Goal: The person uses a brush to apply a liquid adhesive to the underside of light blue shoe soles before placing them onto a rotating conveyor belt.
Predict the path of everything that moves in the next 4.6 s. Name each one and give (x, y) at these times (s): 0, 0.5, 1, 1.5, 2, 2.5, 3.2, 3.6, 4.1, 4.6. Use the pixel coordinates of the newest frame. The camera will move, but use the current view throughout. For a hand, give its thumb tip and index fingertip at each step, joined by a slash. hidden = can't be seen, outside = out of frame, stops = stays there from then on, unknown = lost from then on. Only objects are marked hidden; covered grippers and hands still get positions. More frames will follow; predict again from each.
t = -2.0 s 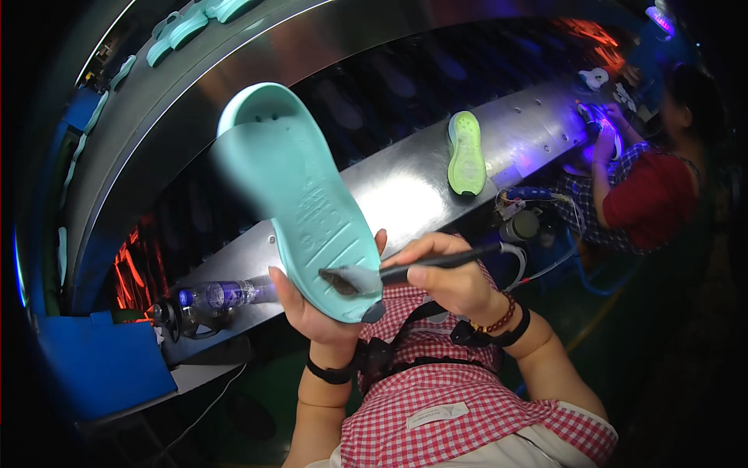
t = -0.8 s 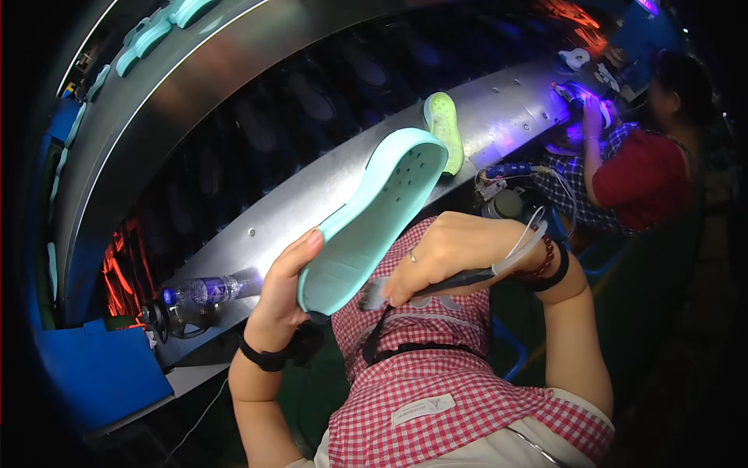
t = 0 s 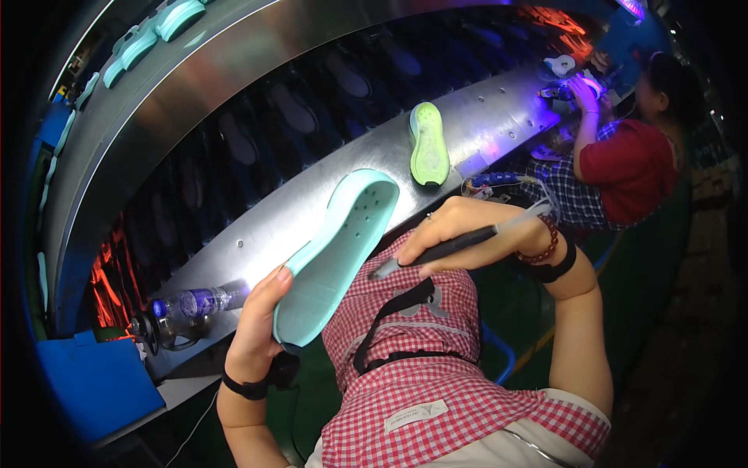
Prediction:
black-handled glue brush: (435, 252) (375, 251) (367, 198) (355, 279) (356, 271) (434, 191) (404, 191) (398, 192) (423, 187) (436, 179)
light blue shoe sole: (335, 257) (333, 228) (315, 230) (303, 230) (301, 235) (47, 183) (55, 204) stops
light blue shoe sole: hidden hidden hidden hidden (106, 81) (106, 81) (106, 81) (77, 118) outside (145, 122)
left hand: (286, 271)/(315, 255) (285, 254)/(317, 235) (280, 251)/(312, 233) (268, 250)/(296, 234) (256, 256)/(295, 235) (40, 257)/(49, 221) (120, 87)/(104, 82) (126, 81)/(116, 99) outside/(214, 4) (98, 172)/(100, 153)
right hand: (427, 269)/(403, 262) (368, 257)/(356, 245) (348, 205)/(342, 183) (351, 276)/(337, 263) (363, 261)/(344, 258) (458, 178)/(429, 178) (426, 185)/(405, 183) (419, 185)/(400, 185) (441, 182)/(422, 178) (435, 182)/(428, 169)

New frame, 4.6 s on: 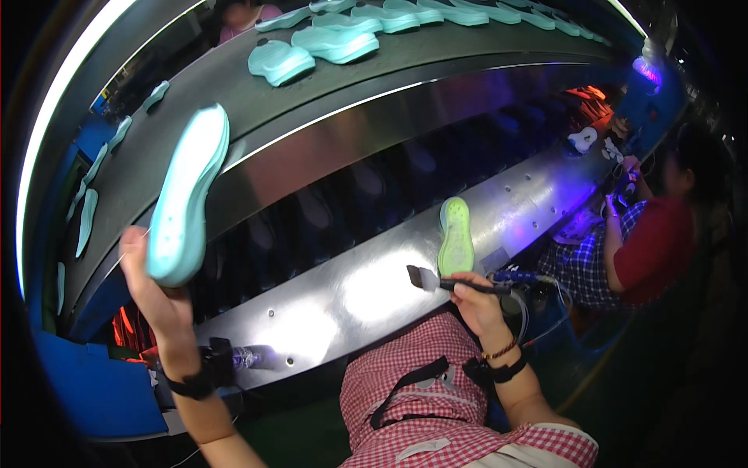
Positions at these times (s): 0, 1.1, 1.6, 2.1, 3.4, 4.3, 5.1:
black-handled glue brush: (458, 284) (353, 326) (374, 333) (401, 368) (419, 386) (426, 378) (411, 386)
light blue shoe sole: (187, 193) (358, 337) (351, 348) (306, 337) (375, 323) (340, 349) (316, 346)
left hand: (141, 242)/(142, 220) (306, 336)/(341, 311) (295, 339)/(335, 314) (259, 345)/(304, 314) (330, 340)/(358, 337) (267, 374)/(308, 350) (257, 349)/(297, 313)
right hand: (457, 288)/(452, 275) (345, 334)/(337, 320) (358, 348)/(348, 335) (384, 385)/(368, 375) (407, 398)/(389, 393) (421, 391)/(407, 385) (390, 395)/(381, 387)

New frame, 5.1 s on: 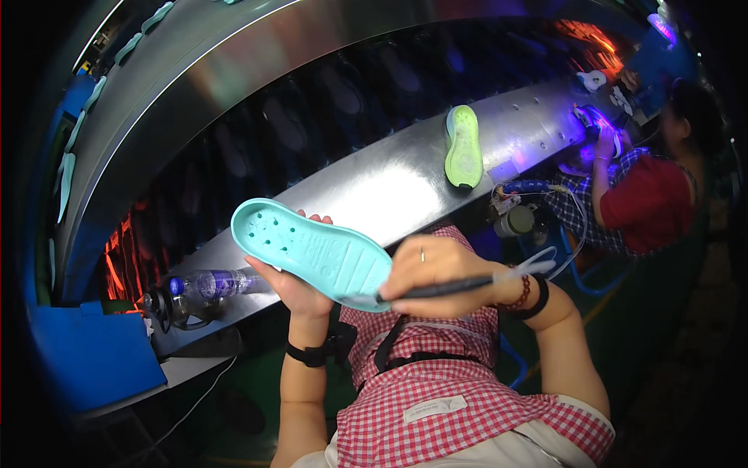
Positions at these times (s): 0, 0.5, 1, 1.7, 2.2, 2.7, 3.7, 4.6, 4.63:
black-handled glue brush: (427, 290) (419, 296) (408, 256) (398, 286) (406, 273) (418, 292) (433, 249) (440, 212) (441, 212)
light blue shoe sole: (313, 254) (288, 248) (285, 240) (277, 191) (293, 176) (375, 216) (359, 241) (55, 166) (67, 176)
left hand: (246, 259)/(292, 212) (215, 261)/(263, 201) (208, 252)/(250, 194) (244, 256)/(281, 201) (248, 252)/(302, 197) (307, 226)/(347, 215) (323, 250)/(351, 239) (53, 239)/(57, 197) (53, 235)/(60, 198)
right hand: (401, 303)/(391, 291) (400, 315)/(389, 306) (399, 263)/(386, 253) (383, 302)/(368, 288) (394, 293)/(374, 280) (413, 314)/(392, 306) (428, 266)/(404, 255) (453, 209)/(435, 201) (452, 209)/(434, 201)

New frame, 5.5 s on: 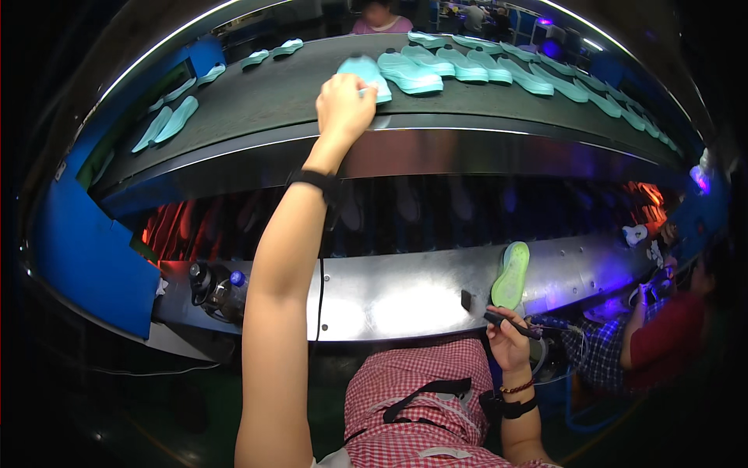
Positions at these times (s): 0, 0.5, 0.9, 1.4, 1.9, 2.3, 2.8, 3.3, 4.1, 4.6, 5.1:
black-handled glue brush: (500, 319) (504, 320) (441, 298) (434, 361) (461, 332) (452, 350) (451, 339) (456, 356) (488, 358) (456, 334) (448, 368)
light blue shoe sole: (366, 80) (346, 277) (408, 321) (388, 308) (401, 321) (363, 299) (359, 288) (431, 290) (415, 328) (375, 311) (373, 311)
left hand: (364, 93)/(354, 86) (308, 277)/(364, 271) (367, 301)/(416, 300) (353, 293)/(394, 287) (348, 302)/(394, 288) (309, 297)/(363, 268) (301, 286)/(359, 254) (376, 304)/(411, 302) (360, 317)/(387, 322) (330, 283)/(375, 270) (322, 292)/(377, 277)
right hand: (503, 321)/(498, 309) (505, 326)/(505, 310) (435, 301)/(430, 291) (426, 363)/(419, 353) (438, 350)/(432, 333) (436, 360)/(431, 345) (442, 351)/(433, 337) (442, 370)/(434, 357) (475, 366)/(466, 358) (447, 346)/(444, 330) (433, 371)/(428, 357)

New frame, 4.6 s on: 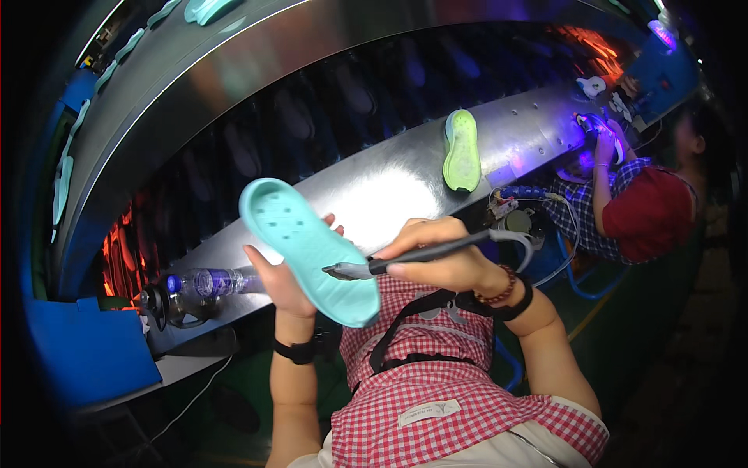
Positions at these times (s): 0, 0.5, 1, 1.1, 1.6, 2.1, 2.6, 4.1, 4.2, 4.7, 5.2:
black-handled glue brush: (403, 257) (409, 303) (409, 293) (418, 293) (399, 277) (410, 270) (439, 295) (456, 221) (453, 215) (426, 209) (437, 209)
light blue shoe sole: (310, 252) (303, 256) (288, 253) (280, 252) (289, 206) (288, 184) (383, 243) (199, 198) (160, 196) (64, 171) (64, 171)
light blue shoe sole: (166, 18) (166, 18) (166, 18) (166, 18) (166, 18) (166, 18) (166, 18) (166, 18) (166, 18) (166, 18) (135, 86)
left hand: (247, 245)/(290, 207) (239, 263)/(289, 217) (219, 272)/(264, 207) (209, 275)/(255, 206) (253, 259)/(293, 210) (248, 260)/(294, 202) (329, 237)/(365, 230) (157, 259)/(191, 217) (120, 256)/(152, 207) (163, 55)/(133, 52) (99, 133)/(101, 123)
right hand: (397, 277)/(384, 257) (392, 311)/(379, 299) (399, 307)/(383, 294) (407, 310)/(391, 300) (387, 296)/(373, 281) (396, 301)/(381, 285) (422, 309)/(403, 305) (458, 230)/(441, 218) (468, 215)/(451, 204) (434, 206)/(419, 199) (432, 217)/(423, 199)

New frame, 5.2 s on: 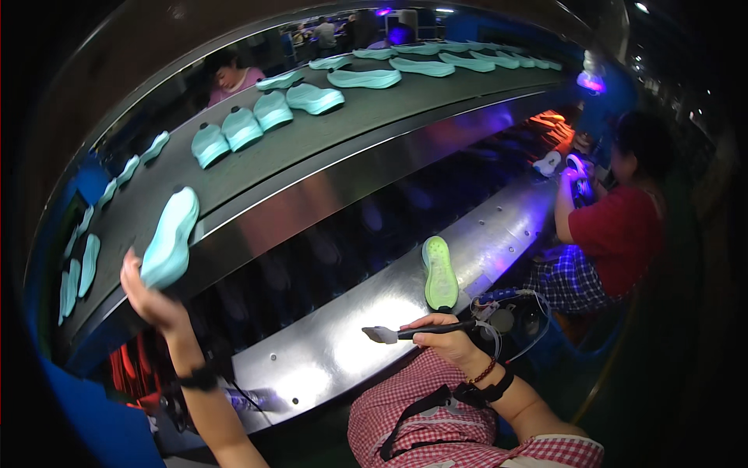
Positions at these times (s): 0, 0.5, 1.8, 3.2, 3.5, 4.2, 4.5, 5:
black-handled glue brush: (418, 331) (403, 344) (386, 355) (415, 369) (394, 372) (426, 380) (425, 367) (427, 366)
light blue shoe sole: (171, 238) (301, 365) (357, 373) (301, 366) (304, 355) (382, 363) (373, 369) (351, 366)
left hand: (135, 261)/(134, 250) (270, 378)/(303, 359) (309, 372)/(346, 348) (248, 384)/(284, 337) (254, 378)/(291, 333) (337, 375)/(368, 370) (329, 379)/(356, 373) (292, 387)/(327, 372)
right hand: (415, 338)/(407, 325) (403, 349)/(393, 340) (381, 366)/(368, 357) (397, 393)/(384, 382) (394, 378)/(381, 372) (419, 400)/(402, 399) (425, 384)/(404, 382) (425, 381)/(408, 378)

